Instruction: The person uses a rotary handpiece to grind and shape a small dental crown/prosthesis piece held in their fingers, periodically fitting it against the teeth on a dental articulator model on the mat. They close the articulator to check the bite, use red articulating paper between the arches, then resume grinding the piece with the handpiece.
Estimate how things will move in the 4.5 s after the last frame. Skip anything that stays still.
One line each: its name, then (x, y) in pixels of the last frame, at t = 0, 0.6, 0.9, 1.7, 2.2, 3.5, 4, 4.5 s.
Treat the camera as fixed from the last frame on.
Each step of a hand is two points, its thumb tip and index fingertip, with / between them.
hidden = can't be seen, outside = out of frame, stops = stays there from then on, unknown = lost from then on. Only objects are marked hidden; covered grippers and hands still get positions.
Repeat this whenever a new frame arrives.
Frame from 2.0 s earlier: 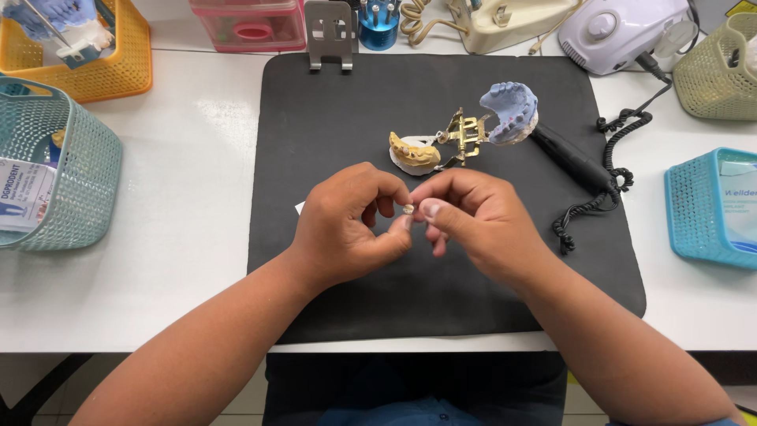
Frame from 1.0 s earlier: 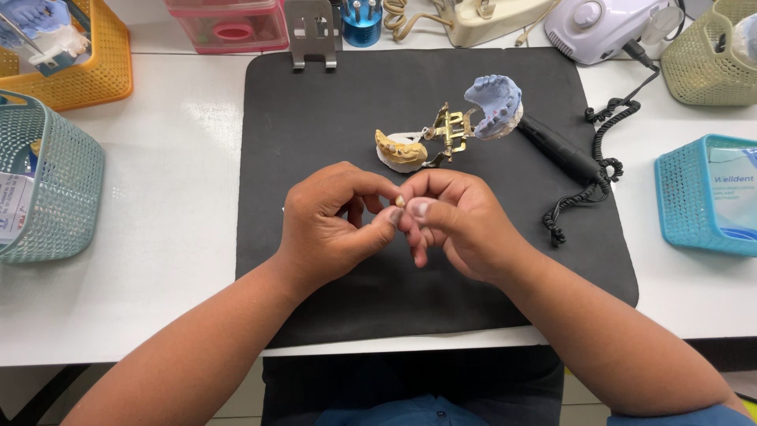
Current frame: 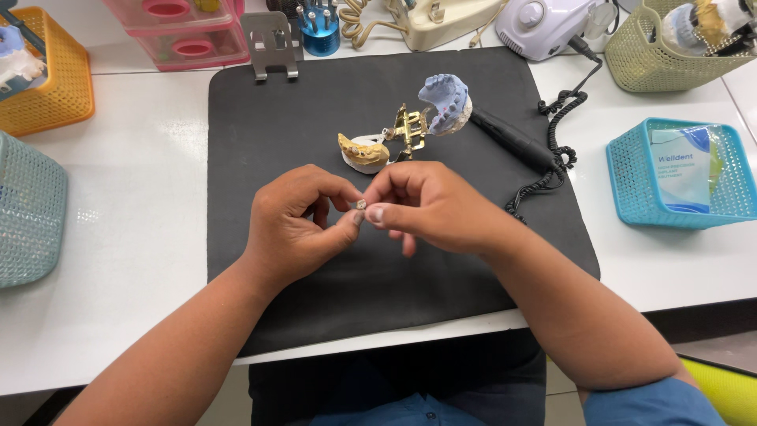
small ivory dental crown: (360, 205) (380, 203) (355, 197) (379, 216) (375, 221) stops
black rotary handpiece with coiled cord: (511, 138) (510, 96) (562, 47) (428, 186) (418, 192) stops
left hand: (356, 213)/(352, 199) (381, 214)/(375, 207) (357, 212)/(349, 201) (381, 229)/(370, 213) (377, 231)/(366, 217) (377, 233)/(369, 222) stops
right hand: (372, 218)/(374, 215) (508, 109)/(524, 97) (525, 49)/(531, 59) (381, 241)/(441, 196) (378, 244)/(445, 203) stops

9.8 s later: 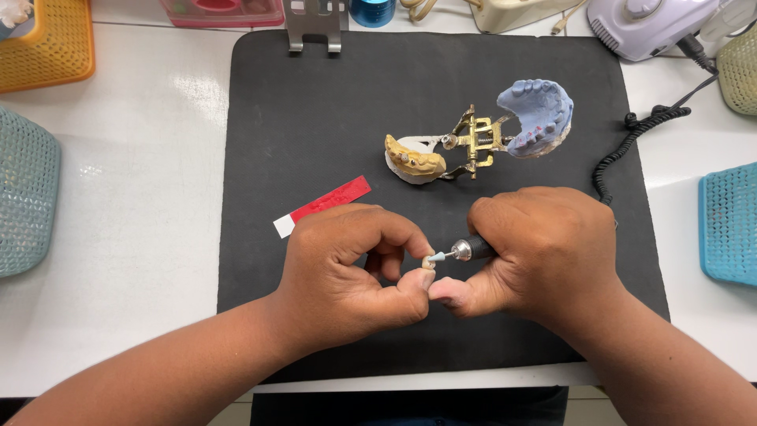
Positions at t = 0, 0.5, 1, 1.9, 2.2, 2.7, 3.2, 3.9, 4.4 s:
right hand: (419, 295)/(503, 250) (422, 298)/(506, 251) (422, 298)/(508, 252) (424, 307)/(499, 252) stops

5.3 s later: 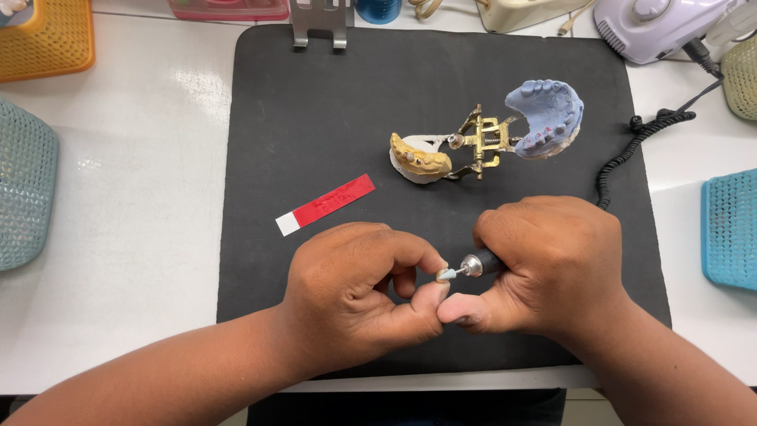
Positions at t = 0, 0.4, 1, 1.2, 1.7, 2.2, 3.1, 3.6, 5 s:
small ivory dental crown: (442, 276) (441, 270) (440, 269) (440, 271) (443, 281) (442, 278) (449, 290) (446, 286) (441, 282)

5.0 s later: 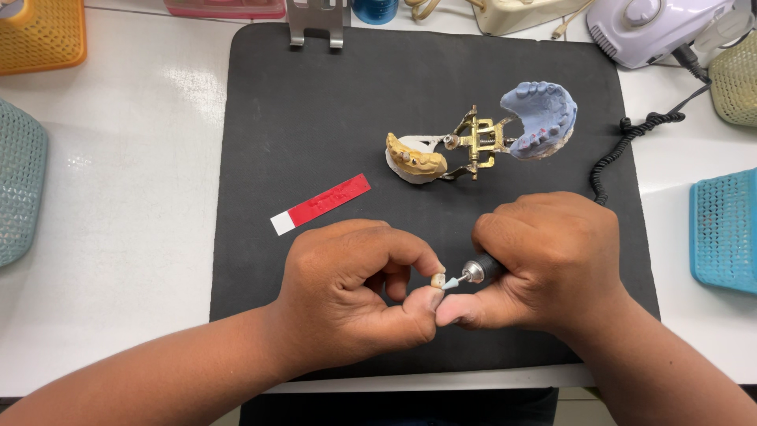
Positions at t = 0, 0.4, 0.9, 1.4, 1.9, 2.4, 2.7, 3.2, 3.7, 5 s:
small ivory dental crown: (438, 280) (439, 281) (438, 279) (438, 280) (424, 184) (423, 164) (419, 157) (419, 155) (421, 154) (420, 161)
black rotary handpiece with coiled cord: (488, 265) (491, 264) (491, 265) (491, 263) (698, 134) (706, 138) (679, 136) (642, 139) (627, 143) (615, 149)
left hand: (434, 295)/(426, 279) (436, 294)/(428, 278) (437, 294)/(428, 278) (438, 293)/(429, 277) (418, 200)/(415, 180) (419, 179)/(413, 164) (414, 172)/(411, 156) (417, 166)/(415, 161) (416, 162)/(422, 157) (419, 174)/(421, 157)
right hand: (428, 318)/(507, 264) (428, 318)/(513, 263) (429, 317)/(510, 263) (428, 313)/(511, 259) (666, 129)/(649, 159) (676, 119)/(657, 157) (642, 114)/(635, 150) (600, 126)/(610, 161) (578, 128)/(598, 161) (566, 131)/(588, 167)

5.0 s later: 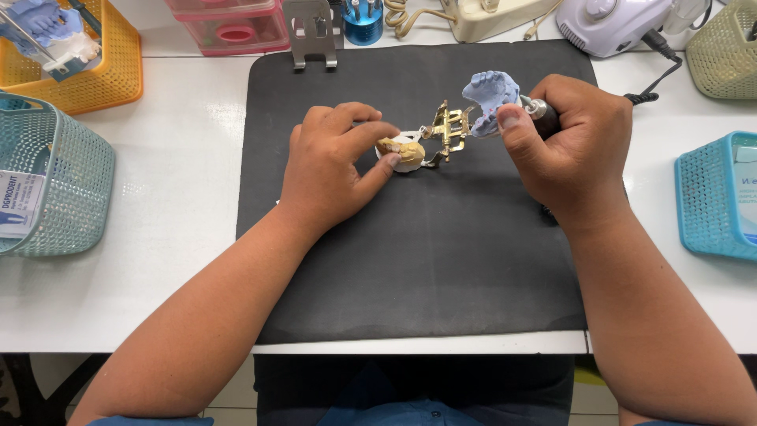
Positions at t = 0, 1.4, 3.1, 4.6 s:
black rotary handpiece with coiled cord: (545, 118) (479, 164) (466, 182) (461, 189)
right hand: (499, 107)/(532, 138) (434, 161)/(452, 153) (422, 180)/(425, 186) (419, 190)/(426, 192)

